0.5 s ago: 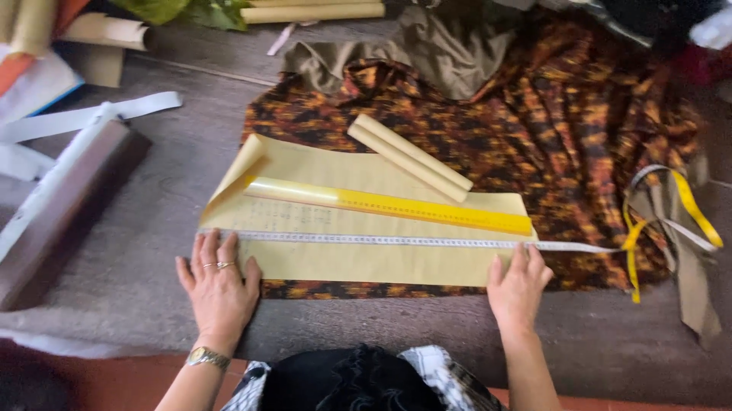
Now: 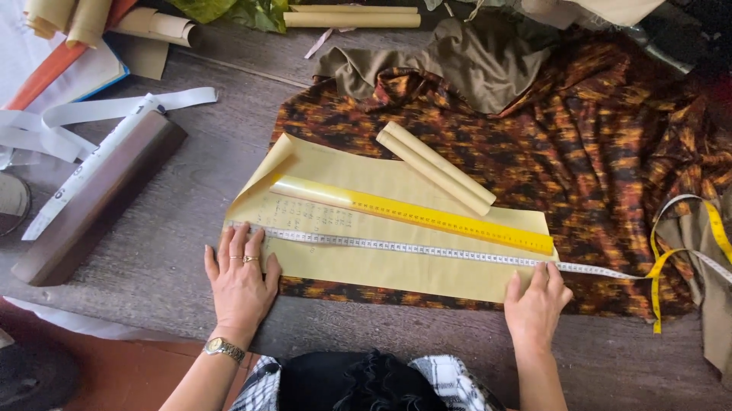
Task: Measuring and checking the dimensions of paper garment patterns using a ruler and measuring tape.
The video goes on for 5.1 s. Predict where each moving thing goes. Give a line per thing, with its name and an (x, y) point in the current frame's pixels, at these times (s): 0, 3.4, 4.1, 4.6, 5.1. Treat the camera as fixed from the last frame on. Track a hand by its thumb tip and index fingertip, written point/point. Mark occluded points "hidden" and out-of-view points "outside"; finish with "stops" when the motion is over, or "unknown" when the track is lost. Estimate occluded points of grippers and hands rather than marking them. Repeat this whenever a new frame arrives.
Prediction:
white and yellow measuring tape: (549, 265) (574, 266) (569, 267) (560, 257) (548, 261)
right hand: (516, 274)/(543, 264) (554, 281)/(566, 269) (550, 282)/(561, 271) (543, 281)/(554, 270) (542, 283)/(552, 274)

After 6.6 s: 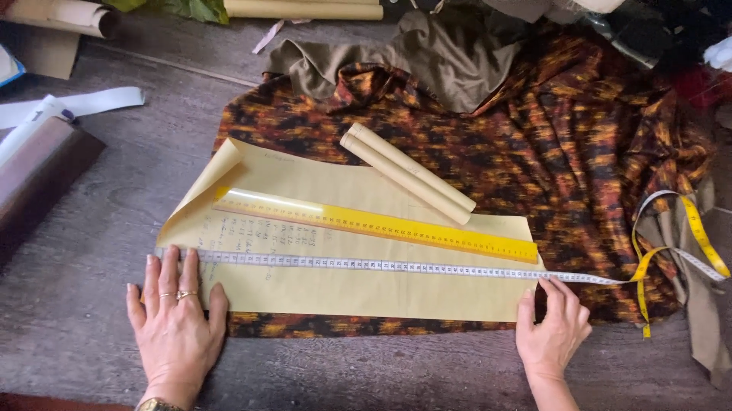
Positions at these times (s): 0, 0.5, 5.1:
white and yellow measuring tape: (535, 275) (539, 279) (704, 222)
left hand: (217, 292)/(189, 253) (220, 292)/(210, 256) (208, 286)/(191, 258)
right hand: (527, 294)/(539, 281) (528, 295)/(539, 283) (561, 270)/(554, 263)

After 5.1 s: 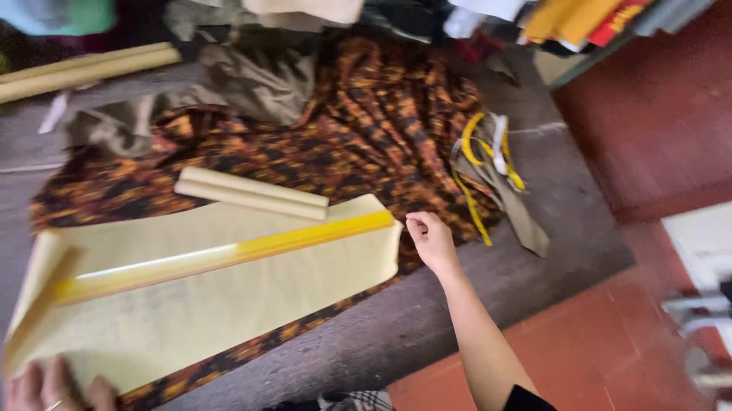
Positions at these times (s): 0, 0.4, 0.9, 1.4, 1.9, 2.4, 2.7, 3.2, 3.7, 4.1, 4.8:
yellow ruler: (229, 255) (229, 255) (229, 255) (240, 256) (239, 258) (240, 261) (242, 258) (214, 254) (177, 265) (158, 264) (163, 259)
rolled tan paper pattern: (252, 193) (251, 194) (249, 204) (251, 245) (246, 249) (248, 254) (247, 251) (232, 259) (220, 264) (228, 263) (239, 258)
left hand: (90, 380)/(55, 363) (104, 384)/(57, 363) (99, 389)/(53, 367) (102, 388)/(54, 366) (102, 388)/(55, 365) (104, 386)/(55, 364) (103, 386)/(57, 365) (78, 390)/(57, 365) outside outside outside
right hand: (410, 222)/(406, 219) (294, 219)/(286, 191) (277, 223)/(269, 204) (278, 263)/(272, 233) (283, 261)/(272, 236) (287, 262)/(273, 241) (285, 262)/(270, 239) (267, 274)/(250, 248) (255, 274)/(229, 248) (261, 272)/(233, 249) (270, 266)/(240, 245)

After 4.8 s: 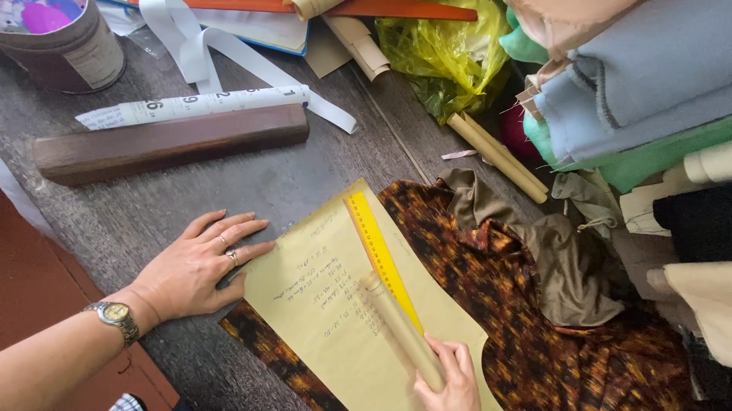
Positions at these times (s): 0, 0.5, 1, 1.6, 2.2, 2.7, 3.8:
yellow ruler: (398, 290) (400, 293) (400, 295) (398, 296) (398, 296) (392, 301) (400, 310)
left hand: (247, 277)/(273, 245) (244, 279)/(272, 247) (244, 280)/(270, 248) (244, 282)/(271, 248) (244, 279)/(271, 249) (247, 279)/(271, 248) (242, 262)/(267, 237)

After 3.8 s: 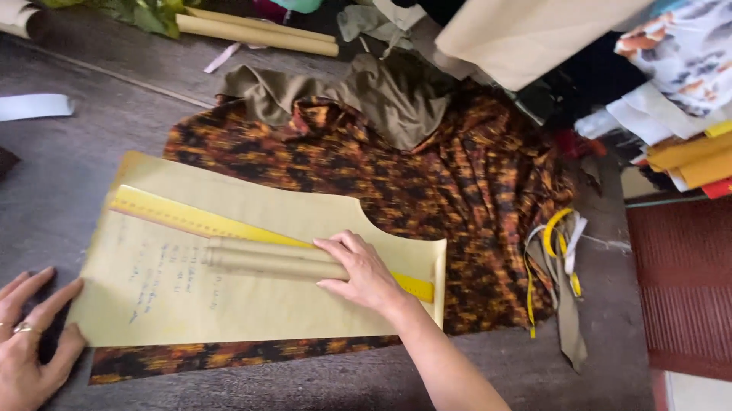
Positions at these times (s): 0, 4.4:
rolled tan paper pattern: (280, 260) (312, 244)
right hand: (320, 285)/(314, 242) (353, 201)/(362, 208)

